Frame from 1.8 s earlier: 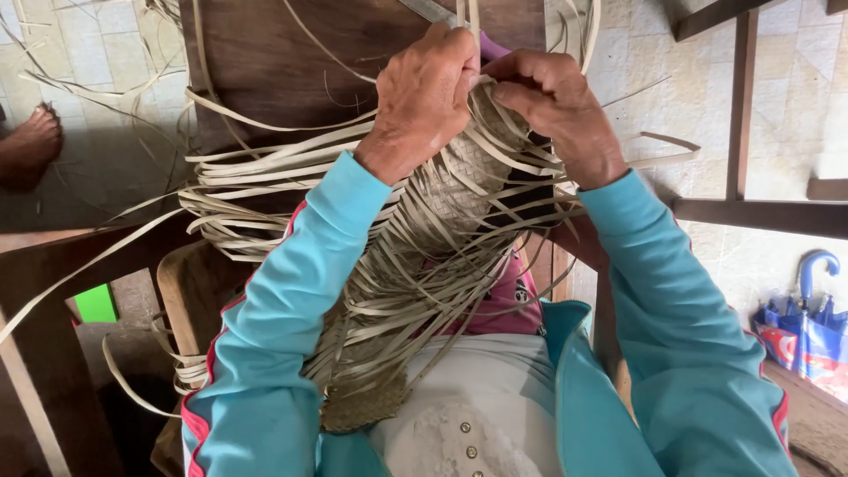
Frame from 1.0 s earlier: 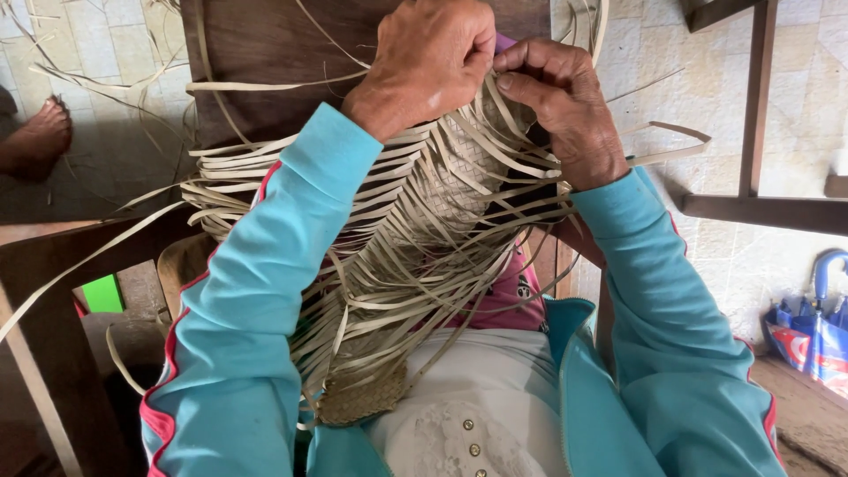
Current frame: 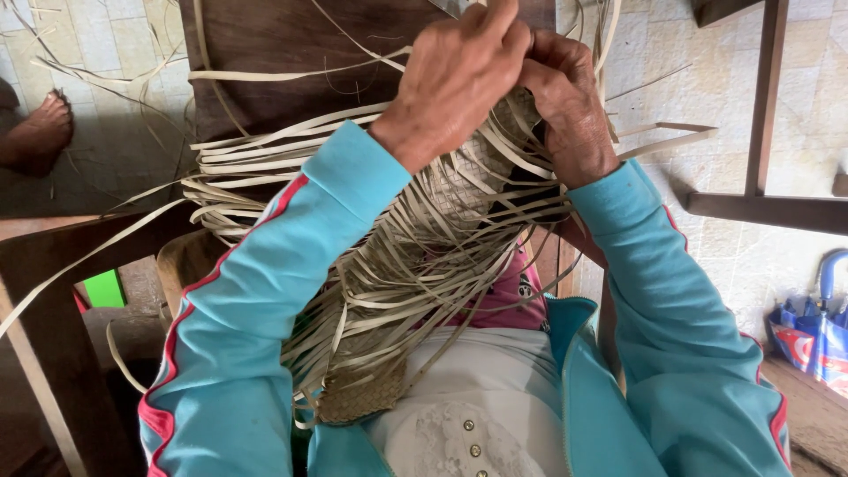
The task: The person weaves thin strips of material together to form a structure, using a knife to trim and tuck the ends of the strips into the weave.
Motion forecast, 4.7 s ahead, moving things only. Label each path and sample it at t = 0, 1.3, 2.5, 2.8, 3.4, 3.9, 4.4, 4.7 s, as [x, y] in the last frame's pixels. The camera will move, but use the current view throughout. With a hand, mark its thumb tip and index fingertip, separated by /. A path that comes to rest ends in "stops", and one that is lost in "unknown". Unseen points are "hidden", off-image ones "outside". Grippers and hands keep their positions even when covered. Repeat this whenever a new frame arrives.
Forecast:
left hand: [493, 44]/[496, 44] [469, 66]/[463, 69] [472, 84]/[469, 83] [494, 82]/[493, 78] [489, 71]/[476, 82] [462, 68]/[460, 78] [475, 70]/[481, 81] [465, 77]/[473, 80]
right hand: [507, 73]/[505, 73] [481, 69]/[489, 80] [497, 81]/[492, 88] [508, 34]/[523, 61] [498, 81]/[497, 78] [508, 57]/[494, 44] [469, 102]/[466, 93] [502, 100]/[506, 111]

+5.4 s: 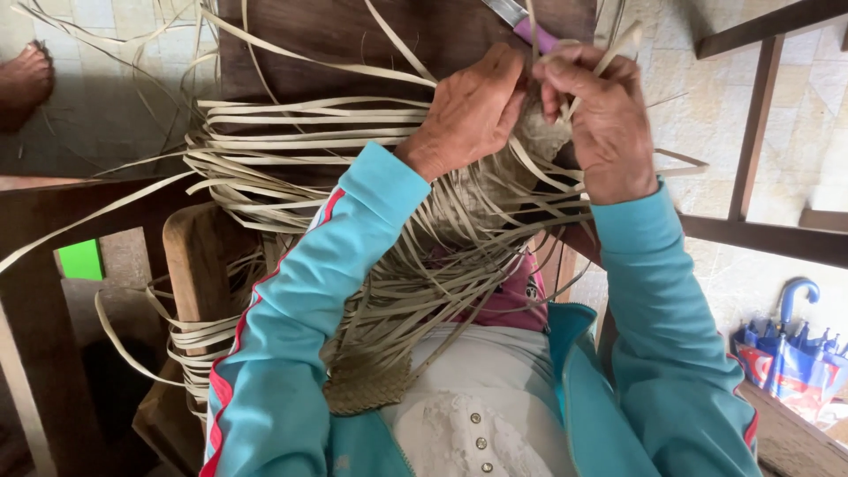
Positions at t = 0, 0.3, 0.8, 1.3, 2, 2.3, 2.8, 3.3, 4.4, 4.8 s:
woven palm-strip mat with loose ends: [448, 223] [449, 224] [448, 222] [449, 221] [455, 232] [459, 231] [461, 225] [462, 227] [467, 224] [469, 226]
knife with purple handle: [519, 23] [519, 23] [519, 23] [519, 23] [519, 23] [519, 23] [519, 23] [519, 23] [557, 26] [566, 65]
left hand: [519, 92]/[515, 77] [509, 88]/[529, 89] [530, 78]/[527, 78] [538, 84]/[544, 73] [543, 71]/[526, 83] [541, 69]/[525, 78] [556, 5]/[556, 15] outside [549, 74]/[534, 81] [549, 78]/[527, 88]
right hand: [546, 62]/[545, 64] [543, 65]/[548, 77] [547, 65]/[547, 74] [559, 31]/[572, 39] [557, 115]/[555, 86] [537, 125]/[555, 69] [550, 115]/[553, 84] [543, 124]/[544, 94] [570, 53]/[564, 26] [541, 82]/[565, 84]

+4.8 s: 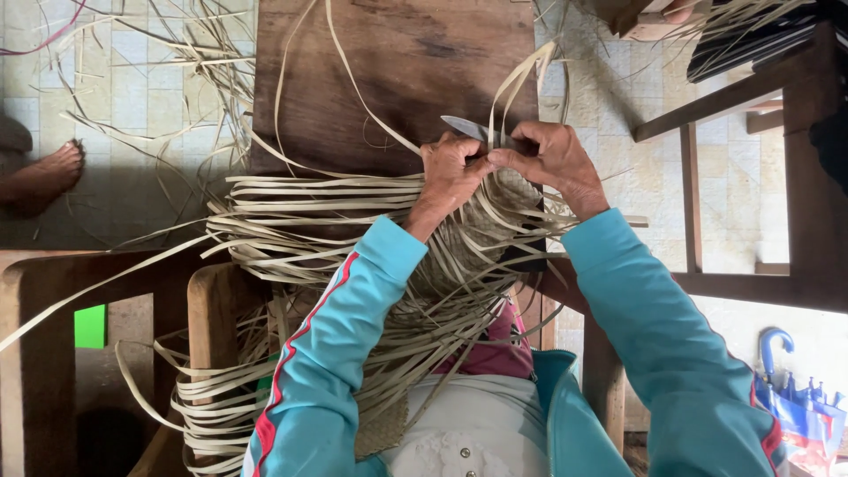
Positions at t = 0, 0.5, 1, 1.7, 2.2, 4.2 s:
knife with purple handle: [513, 143] [515, 149] [533, 114] [528, 105] [524, 140] hidden
right hand: [494, 154]/[513, 156] [491, 155]/[524, 166] [499, 125]/[530, 144] [516, 114]/[547, 129] [502, 146]/[529, 146] unknown

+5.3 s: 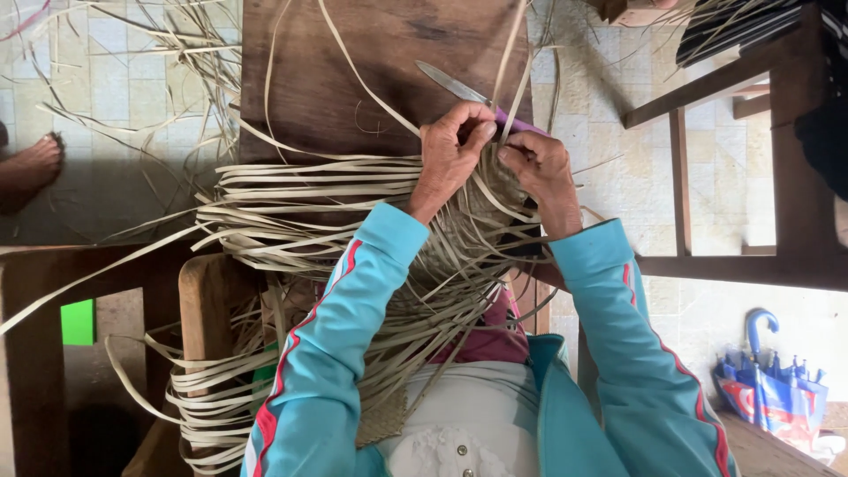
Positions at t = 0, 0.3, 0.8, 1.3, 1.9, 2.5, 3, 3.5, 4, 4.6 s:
left hand: [495, 124]/[492, 120] [512, 129]/[509, 121] [270, 17]/outside [504, 100]/[489, 89] [487, 119]/[480, 131] [491, 117]/[480, 131] [496, 123]/[488, 138] [494, 144]/[503, 147] [477, 152]/[487, 150] [485, 145]/[484, 150]
right hand: [501, 150]/[502, 148] [500, 150]/[515, 164] [504, 147]/[506, 157] [503, 146]/[509, 158] [499, 152]/[501, 141] [503, 148]/[502, 144] [508, 149]/[507, 150] [511, 152]/[507, 151] [502, 146]/[504, 154] [499, 148]/[500, 151]

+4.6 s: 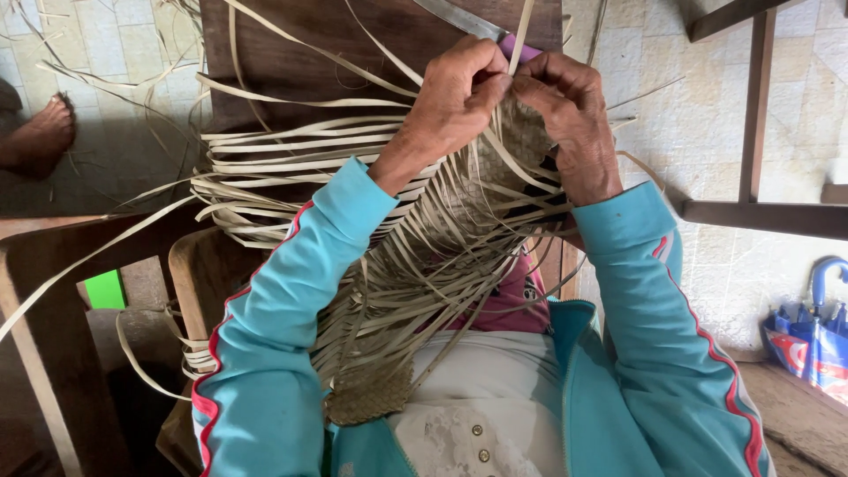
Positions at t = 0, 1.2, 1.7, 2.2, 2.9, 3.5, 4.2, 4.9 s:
woven palm-strip mat with loose ends: [427, 238] [435, 240] [437, 237] [442, 235] [446, 238] [451, 237] [456, 231] [470, 231]
left hand: [493, 81]/[491, 89] [508, 87]/[497, 89] [506, 87]/[492, 92] [515, 81]/[503, 90] [513, 86]/[506, 82] [515, 82]/[514, 74] [516, 86]/[522, 75] [519, 80]/[511, 81]
right hand: [511, 84]/[513, 88] [514, 55]/[522, 69] outside outside [557, 76]/[606, 32] [528, 91]/[513, 71] [533, 95]/[523, 78] [693, 75]/[709, 48]

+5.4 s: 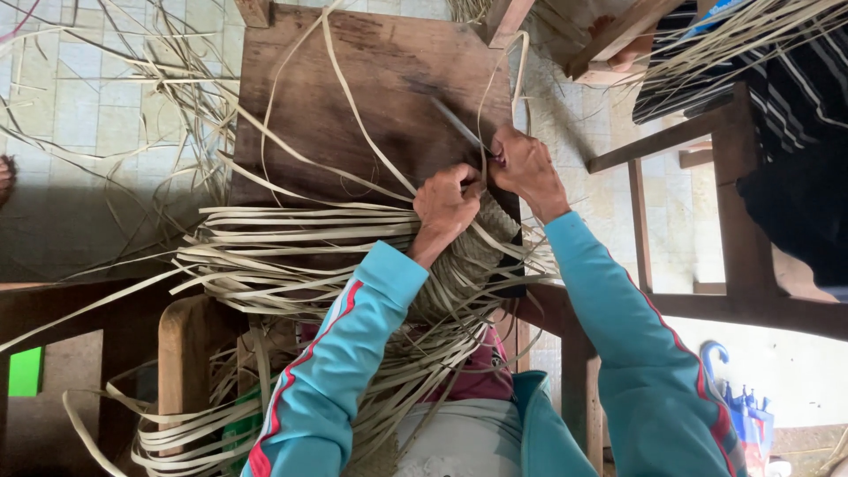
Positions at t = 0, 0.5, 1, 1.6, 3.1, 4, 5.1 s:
knife with purple handle: [485, 148] [489, 173] [504, 160] [587, 110] [640, 198] [604, 197] [565, 208]
left hand: [478, 185]/[478, 174] [482, 188]/[480, 180] [482, 185]/[484, 184] [483, 184]/[488, 191] [513, 191]/[510, 208] [520, 193]/[497, 211] [544, 203]/[517, 217]
right hand: [495, 158]/[495, 148] [483, 172]/[491, 180] [493, 159]/[507, 171] [580, 109]/[587, 133] [641, 168]/[628, 195] [600, 184]/[588, 203] [560, 192]/[552, 216]

